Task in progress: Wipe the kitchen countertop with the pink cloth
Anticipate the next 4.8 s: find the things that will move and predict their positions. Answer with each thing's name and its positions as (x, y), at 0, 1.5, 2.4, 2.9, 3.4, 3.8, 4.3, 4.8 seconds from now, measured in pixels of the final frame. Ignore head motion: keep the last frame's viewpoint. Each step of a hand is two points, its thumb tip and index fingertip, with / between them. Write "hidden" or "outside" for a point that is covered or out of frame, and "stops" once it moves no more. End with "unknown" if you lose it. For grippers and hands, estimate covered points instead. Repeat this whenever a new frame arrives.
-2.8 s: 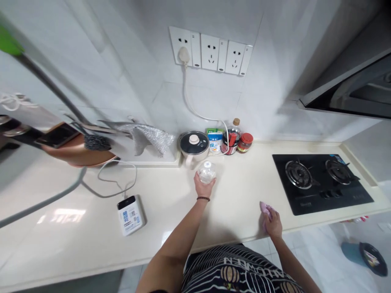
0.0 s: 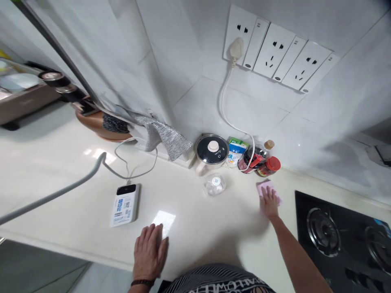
pink cloth: (268, 194) (291, 257) (295, 276) (260, 252) (250, 223) (275, 217) (256, 188) (256, 219)
right hand: (262, 196)/(262, 188) (282, 264)/(288, 249) (288, 281)/(289, 264) (256, 264)/(253, 247) (244, 234)/(243, 220) (268, 222)/(268, 212) (250, 191)/(252, 183) (250, 229)/(249, 216)

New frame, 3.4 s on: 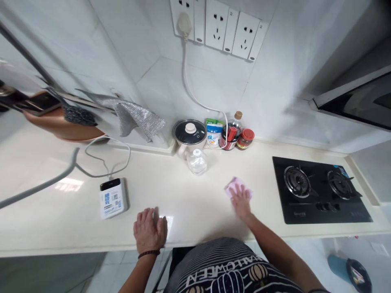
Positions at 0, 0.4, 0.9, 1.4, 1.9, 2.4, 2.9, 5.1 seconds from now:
pink cloth: (238, 190) (258, 180) (239, 162) (242, 186) (224, 194) (190, 205) (146, 211) (165, 191)
clear plastic bottle: (197, 160) (197, 160) (197, 160) (197, 160) (197, 160) (197, 160) (209, 163) (228, 197)
left hand: (161, 219)/(155, 207) (160, 219)/(154, 208) (159, 219)/(153, 210) (159, 220)/(153, 210) (159, 221)/(155, 210) (198, 212)/(197, 198) (156, 214)/(155, 202) (175, 195)/(170, 185)
right hand: (234, 199)/(232, 189) (253, 186)/(253, 179) (234, 165)/(235, 159) (239, 194)/(236, 185) (215, 200)/(219, 191) (200, 183)/(218, 168) (206, 172)/(217, 156) (238, 204)/(229, 190)

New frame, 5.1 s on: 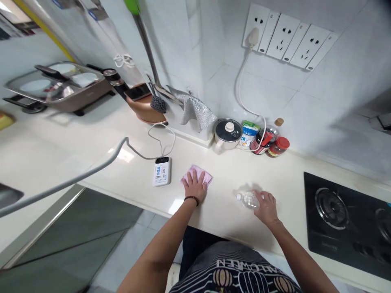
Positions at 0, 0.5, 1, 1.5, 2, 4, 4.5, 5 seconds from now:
pink cloth: (197, 177) (250, 212) (228, 160) (193, 160) (225, 202) (192, 190) stops
clear plastic bottle: (250, 199) (285, 192) (288, 187) (270, 174) (270, 175) (246, 189) (237, 197) (227, 207)
white power bank: (161, 171) (161, 171) (161, 171) (161, 171) (161, 171) (83, 165) (48, 148) (47, 149)
left hand: (205, 182)/(202, 172) (254, 228)/(259, 213) (235, 167)/(234, 158) (202, 162)/(197, 154) (232, 213)/(231, 197) (92, 170)/(69, 159) (52, 156)/(35, 141) (62, 153)/(40, 145)
right hand: (260, 209)/(253, 192) (281, 194)/(297, 186) (284, 190)/(300, 186) (266, 179)/(281, 172) (262, 202)/(273, 192) (233, 186)/(247, 187) unknown

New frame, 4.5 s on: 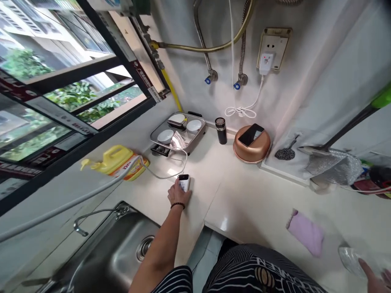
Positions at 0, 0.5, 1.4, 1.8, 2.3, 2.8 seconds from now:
pink cloth: (305, 232) (305, 232) (272, 203) (213, 193) (217, 191) (283, 223)
clear plastic bottle: (379, 251) (376, 264) (353, 232) (275, 208) (309, 216) (349, 238)
left hand: (188, 191)/(177, 179) (195, 189)/(182, 182) (285, 217)/(286, 207) (220, 196)/(219, 187) (226, 191)/(224, 183) (289, 238)/(298, 230)

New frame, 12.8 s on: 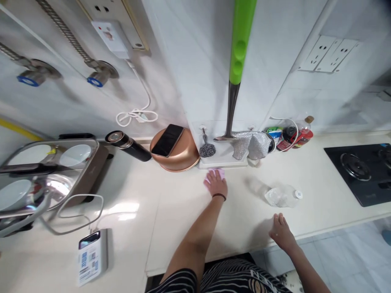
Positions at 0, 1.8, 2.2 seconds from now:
pink cloth: (216, 176) (157, 182) (235, 182)
left hand: (222, 179)/(215, 170) (167, 183)/(162, 177) (241, 190)/(242, 179)

